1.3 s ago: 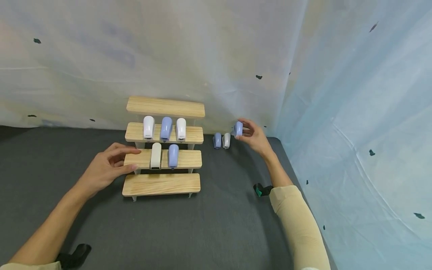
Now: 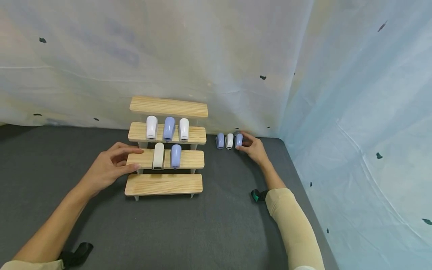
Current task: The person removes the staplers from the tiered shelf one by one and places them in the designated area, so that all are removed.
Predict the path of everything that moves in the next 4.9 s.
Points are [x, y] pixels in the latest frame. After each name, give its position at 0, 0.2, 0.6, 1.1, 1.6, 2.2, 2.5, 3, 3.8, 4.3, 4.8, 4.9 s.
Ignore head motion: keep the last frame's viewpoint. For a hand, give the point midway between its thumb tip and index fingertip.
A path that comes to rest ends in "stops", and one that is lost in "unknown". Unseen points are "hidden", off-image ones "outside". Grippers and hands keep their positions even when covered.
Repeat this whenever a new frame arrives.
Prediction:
right hand: [236, 139] [235, 140] [235, 141] [237, 140] [239, 136] [233, 134] [230, 134] [225, 132] [208, 133] [197, 132] [188, 130] [187, 129]

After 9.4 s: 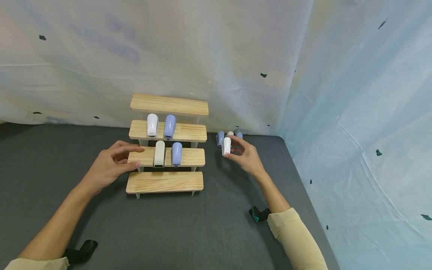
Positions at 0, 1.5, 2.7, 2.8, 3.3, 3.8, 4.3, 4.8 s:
small white stapler: [226, 147] [224, 153] stops
right hand: [224, 146] [222, 152] [227, 149] [229, 147] [230, 141] [222, 138] [212, 136] [201, 132]

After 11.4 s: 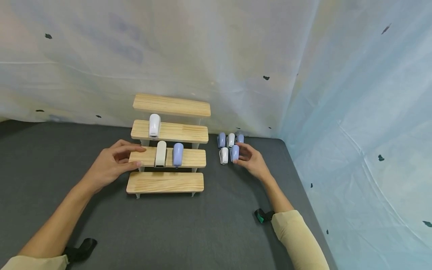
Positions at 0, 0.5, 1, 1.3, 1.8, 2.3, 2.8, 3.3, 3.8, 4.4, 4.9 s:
right hand: [232, 152] [231, 154] [230, 155] [231, 155] [234, 152] [236, 144] [233, 139] [226, 136] [215, 134] [205, 132] [196, 131]

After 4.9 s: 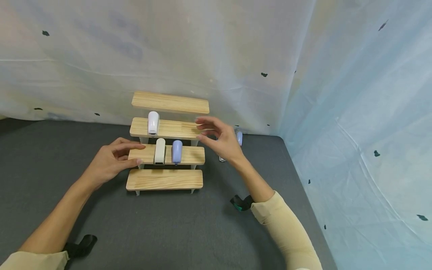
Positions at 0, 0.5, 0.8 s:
right hand: [194, 128] [181, 127] [173, 126]

